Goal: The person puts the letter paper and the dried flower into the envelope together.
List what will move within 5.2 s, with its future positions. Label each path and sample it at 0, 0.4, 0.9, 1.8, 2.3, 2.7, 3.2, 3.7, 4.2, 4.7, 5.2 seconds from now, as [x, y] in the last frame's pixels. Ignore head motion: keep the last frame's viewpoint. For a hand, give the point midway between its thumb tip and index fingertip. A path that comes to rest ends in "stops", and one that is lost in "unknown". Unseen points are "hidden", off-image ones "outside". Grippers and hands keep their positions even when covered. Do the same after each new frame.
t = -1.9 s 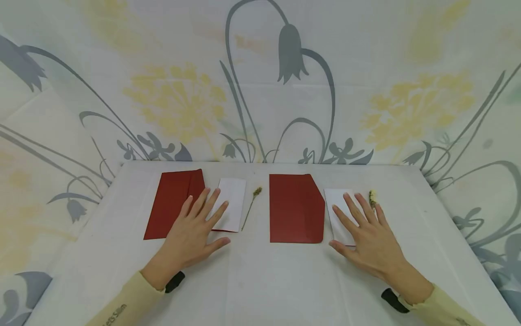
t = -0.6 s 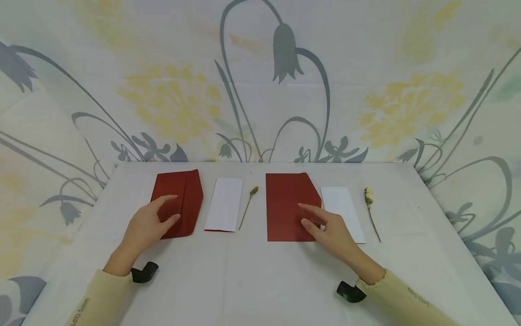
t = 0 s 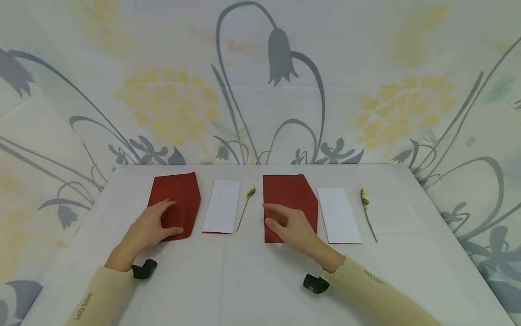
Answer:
right hand: [267, 213] [253, 213] [234, 209] [198, 209] [191, 211] [190, 220] [191, 224] [192, 225] [192, 227] [192, 222] [192, 215]

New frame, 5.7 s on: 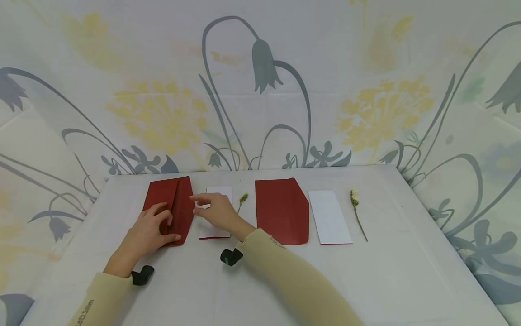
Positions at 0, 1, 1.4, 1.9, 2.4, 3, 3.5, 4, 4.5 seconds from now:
right hand: [196, 204] [227, 205] [223, 208] [223, 209] [225, 207] [230, 202] [231, 207] stops

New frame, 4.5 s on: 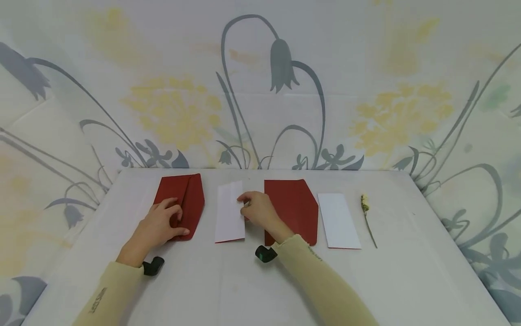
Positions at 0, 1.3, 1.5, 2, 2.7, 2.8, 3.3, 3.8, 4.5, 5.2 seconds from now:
folded white letter paper: [230, 212] [213, 197] [205, 198] [199, 201] [195, 204] [195, 204] [193, 203] [191, 205] stops
right hand: [243, 206] [229, 193] [220, 193] [214, 195] [209, 197] [208, 197] [205, 197] [201, 201] [194, 203] [197, 206]

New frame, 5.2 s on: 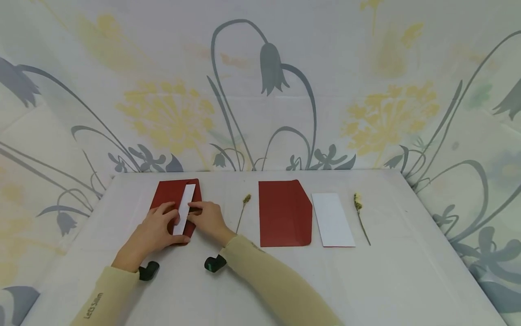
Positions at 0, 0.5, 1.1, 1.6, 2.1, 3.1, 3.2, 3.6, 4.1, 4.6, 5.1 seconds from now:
right hand: [192, 209] [187, 211] [187, 208] [187, 204] [190, 202] [188, 205] [188, 204] [194, 201] [217, 193] [242, 197] [244, 209]

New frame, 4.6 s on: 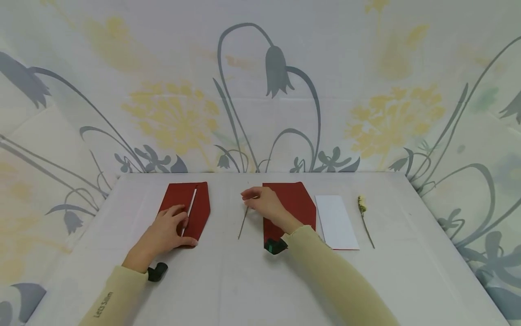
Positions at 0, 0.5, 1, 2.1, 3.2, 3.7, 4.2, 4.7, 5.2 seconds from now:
dried flower with short stem: [245, 216] [244, 216] [241, 215] [234, 215] [221, 214] [205, 219] [201, 221] [199, 216] [194, 213]
right hand: [246, 198] [248, 210] [240, 217] [242, 216] [223, 213] [206, 217] [202, 220] [202, 217] [197, 215]

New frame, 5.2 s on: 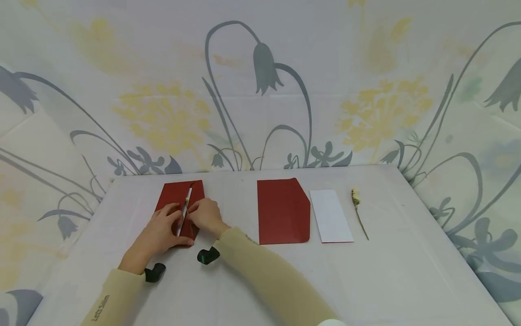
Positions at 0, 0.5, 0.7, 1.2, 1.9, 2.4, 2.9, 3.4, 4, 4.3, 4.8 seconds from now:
right hand: [192, 215] [189, 210] [188, 210] [188, 210] [189, 208] [191, 209] [192, 210] [204, 207] [239, 197] [265, 197] [296, 212]

